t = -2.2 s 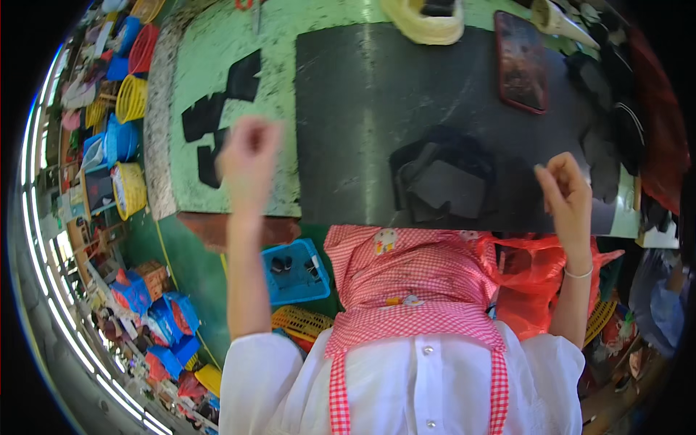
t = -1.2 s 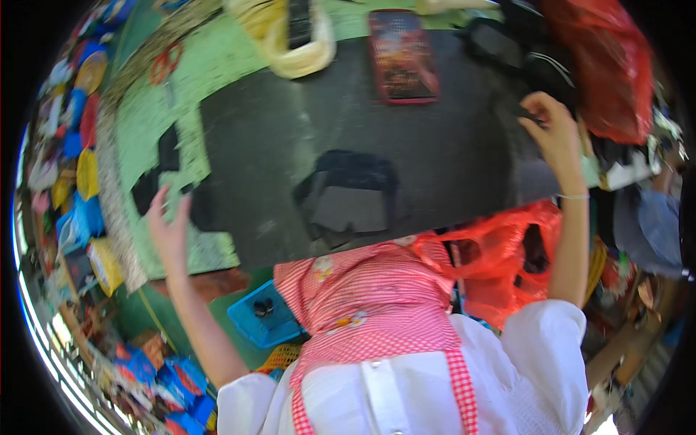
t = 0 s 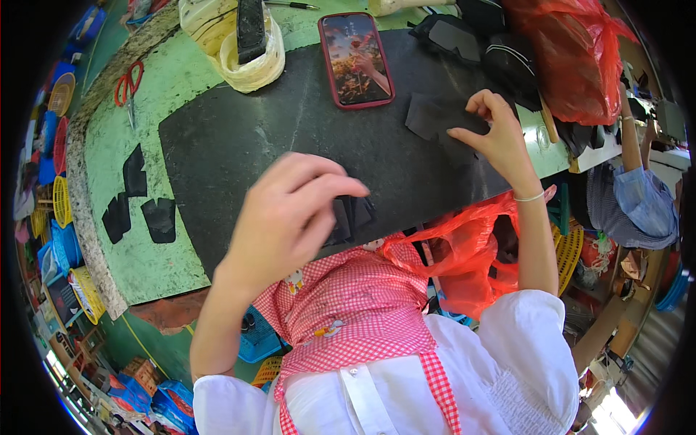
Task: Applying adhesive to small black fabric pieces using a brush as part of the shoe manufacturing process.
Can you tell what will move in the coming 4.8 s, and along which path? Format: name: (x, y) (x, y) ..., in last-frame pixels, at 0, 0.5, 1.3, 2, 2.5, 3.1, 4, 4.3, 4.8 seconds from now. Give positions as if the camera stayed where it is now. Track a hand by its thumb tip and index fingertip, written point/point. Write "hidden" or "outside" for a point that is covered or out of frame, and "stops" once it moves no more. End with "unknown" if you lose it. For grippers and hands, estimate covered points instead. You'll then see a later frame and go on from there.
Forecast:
black notched fabric piece: (160, 220) (160, 220) (160, 220) (160, 220) (160, 220) (147, 217) (323, 179) stops
grey notched reinforcement piece: (437, 117) (425, 140) (446, 145) (314, 222) (318, 224) (329, 203) hidden hidden hidden
grey notched reinforcement piece: hidden hidden hidden (443, 147) (443, 147) (443, 147) (443, 130) (446, 125) (451, 125)
left hand: (311, 211)/(356, 188) (411, 171)/(423, 142) (330, 200)/(330, 173) (288, 226)/(282, 229) (299, 241)/(283, 233) (206, 207)/(187, 186) (294, 232)/(347, 199) (287, 229)/(321, 208) (310, 229)/(331, 189)
right hand: (459, 132)/(471, 111) (432, 154)/(450, 151) (453, 114)/(471, 80) (339, 220)/(355, 220) (339, 225)/(357, 223) (466, 148)/(463, 132) (453, 128)/(456, 115) (454, 124)/(463, 113) (462, 137)/(475, 133)

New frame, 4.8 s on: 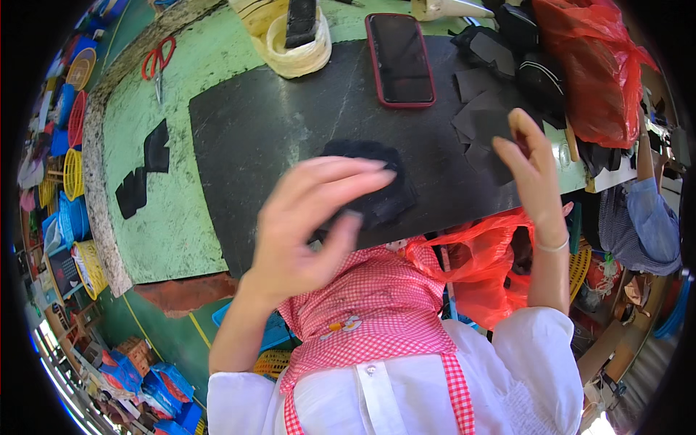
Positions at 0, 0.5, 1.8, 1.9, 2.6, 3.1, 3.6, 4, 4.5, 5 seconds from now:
large stack of black and grey fabric pieces: (370, 190) (370, 190) (355, 213) (341, 212) (198, 108) (192, 112) stops
black notched fabric piece: (157, 148) (157, 148) (157, 148) (157, 148) (157, 148) (155, 160) (346, 198) (327, 180) stops
grey notched reinforcement piece: (495, 133) (374, 178) hidden hidden hidden hidden hidden hidden hidden hidden
grey notched reinforcement piece: hidden (478, 119) (478, 119) (478, 119) (478, 119) (480, 117) (477, 116) (457, 131) (336, 214) (334, 207)
left hand: (346, 220)/(374, 181) (346, 185)/(343, 189) (349, 252)/(360, 195) (333, 238)/(295, 165) (193, 99)/(174, 93) (155, 156)/(143, 142) (348, 230)/(370, 192) (335, 213)/(345, 191) (332, 217)/(319, 224) (325, 217)/(317, 229)
right hand: (495, 146)/(507, 144) (405, 184)/(418, 194) (363, 243)/(348, 158) (360, 228)/(350, 144) (382, 173)/(376, 152) (488, 130)/(495, 119) (488, 130)/(486, 97) (470, 153)/(466, 110) (361, 226)/(373, 211) (365, 193)/(376, 194)

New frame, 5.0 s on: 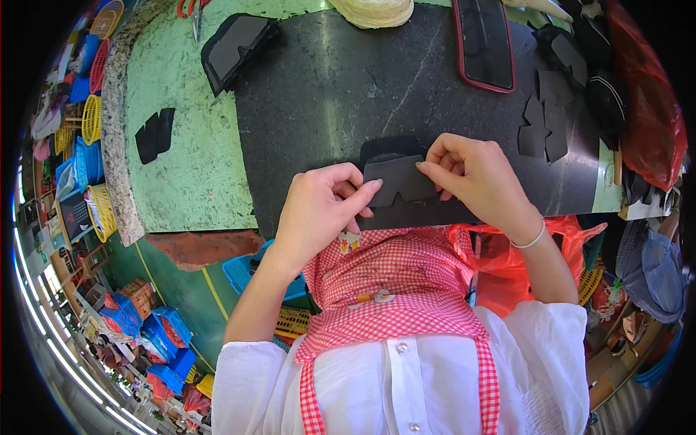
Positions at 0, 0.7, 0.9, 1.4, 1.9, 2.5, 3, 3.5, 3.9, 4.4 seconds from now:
black notched fabric piece: (154, 135) (150, 140) (169, 148) (176, 159) (171, 145) (378, 142) (378, 142) (378, 142) (378, 142) hidden
black notched fabric piece: hidden hidden (182, 177) (182, 177) (182, 177) (182, 177) (182, 177) (174, 172) (182, 175) (365, 143)
grey notched reinforcement piece: (555, 135) (555, 135) (555, 135) (562, 136) (553, 133) (421, 196) (385, 173) (374, 175) (374, 175) hidden
grey notched reinforcement piece: (531, 128) (531, 128) (531, 128) (531, 128) (531, 128) (531, 128) (531, 128) (518, 118) (518, 122) (407, 170)
left hand: (376, 187)/(363, 198) (159, 143)/(143, 141) (171, 168)/(162, 152) (172, 163)/(159, 150) (178, 170)/(162, 147) (387, 183)/(381, 171) (360, 175)/(355, 184) (179, 171)/(154, 160) (186, 183)/(173, 161) (375, 178)/(366, 168)
right hand: (423, 169)/(434, 172) (478, 169)/(487, 162) (538, 144)/(538, 143) (554, 134)/(568, 121) (546, 132)/(555, 116) (473, 207)/(454, 190) (413, 167)/(424, 173) (512, 108)/(522, 101) (523, 128)/(533, 123) (440, 184)/(436, 151)

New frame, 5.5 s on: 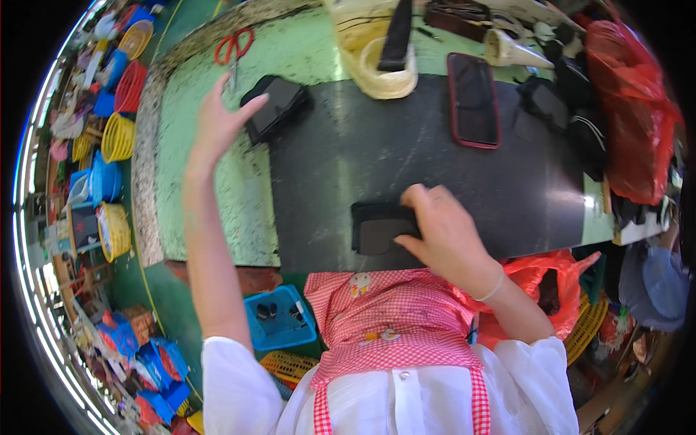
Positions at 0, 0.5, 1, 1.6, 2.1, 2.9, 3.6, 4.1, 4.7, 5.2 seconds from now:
large stack of black and grey fabric pieces: (276, 107) (351, 169) (388, 217) (396, 228) (395, 234) (423, 223) (417, 214) (374, 199) (385, 193) (397, 202)
small stack of black and grey fabric pieces: (545, 103) (545, 103) (545, 103) (534, 107) (457, 169) hidden hidden hidden hidden hidden
black notched fabric piece: (381, 211) (387, 229) hidden hidden hidden hidden hidden hidden hidden hidden
white rubber band: hidden hidden hidden hidden hidden hidden (587, 209) (530, 175) (445, 172) (460, 168)
left hand: (246, 93)/(220, 72) (341, 198)/(335, 151) (378, 250)/(372, 179) (378, 257)/(386, 224) (388, 262)/(391, 230) (392, 265)/(417, 164) (380, 248)/(387, 187) (344, 232)/(344, 181) (365, 232)/(366, 168) (378, 264)/(395, 204)
right hand: (403, 238)/(407, 203) (402, 238)/(399, 209) (396, 246)/(385, 173) (526, 111)/(534, 77) (455, 193)/(465, 158) (408, 259)/(421, 179) (595, 204)/(596, 209) (547, 183)/(548, 192) (455, 178)/(450, 181) (429, 199)/(419, 197)

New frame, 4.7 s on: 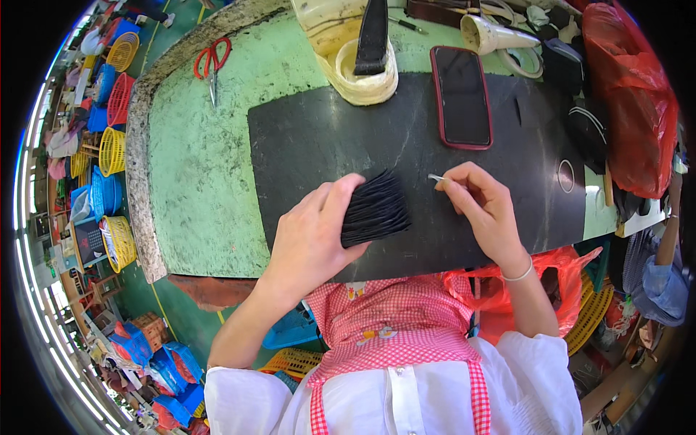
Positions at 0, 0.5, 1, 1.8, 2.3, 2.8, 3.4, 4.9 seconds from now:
large stack of black and grey fabric pieces: (372, 210) (379, 224) (394, 212) (376, 212) (414, 250) (432, 246) (544, 13) (534, 28)
banded bundle of black fabric pieces: (563, 65) (563, 65) (563, 65) (563, 65) (563, 65) (563, 65) (563, 65) (424, 222)
white rubber band: (437, 178) (451, 178) (472, 177) (461, 228) (407, 241) (406, 248) hidden hidden
left hand: (359, 242)/(354, 179) (368, 282)/(386, 214) (396, 253)/(380, 175) (373, 263)/(361, 173) (377, 273)/(412, 222) (422, 283)/(423, 211) (344, 180)/(357, 167) (429, 248)/(409, 181)
right hand: (448, 184)/(444, 186) (421, 209)/(410, 206) (524, 189)/(460, 167) (463, 252)/(444, 173) (394, 290)/(397, 192) (439, 290)/(433, 189) (546, 25)/(556, 2) (470, 194)/(468, 188)

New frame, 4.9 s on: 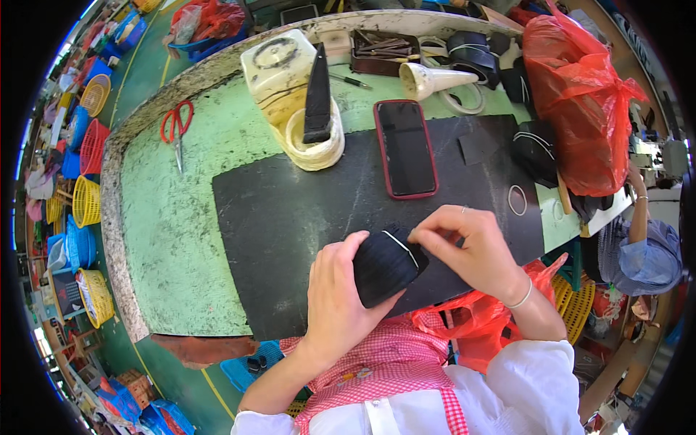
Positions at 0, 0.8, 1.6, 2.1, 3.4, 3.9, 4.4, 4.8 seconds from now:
banded bundle of black fabric pieces: (386, 264) (394, 282) (339, 262) (352, 271) (368, 273) (359, 282) (321, 260) (321, 259)
white rubber band: (401, 246) (414, 259) (355, 247) (372, 259) (387, 263) (387, 269) (383, 276) (351, 312)
left hand: (391, 289)/(363, 233) (395, 311)/(390, 260) (333, 294)/(329, 252) (344, 303)/(364, 267) (348, 312)/(382, 273) (353, 313)/(365, 273) (313, 292)/(294, 245) (312, 273)/(301, 245)
right hand: (421, 237)/(420, 230) (435, 265)/(429, 269) (419, 265)/(414, 260) (388, 279)/(392, 277) (408, 281)/(402, 280) (412, 277)/(407, 292) (420, 259)/(414, 284) (393, 340)/(364, 346)

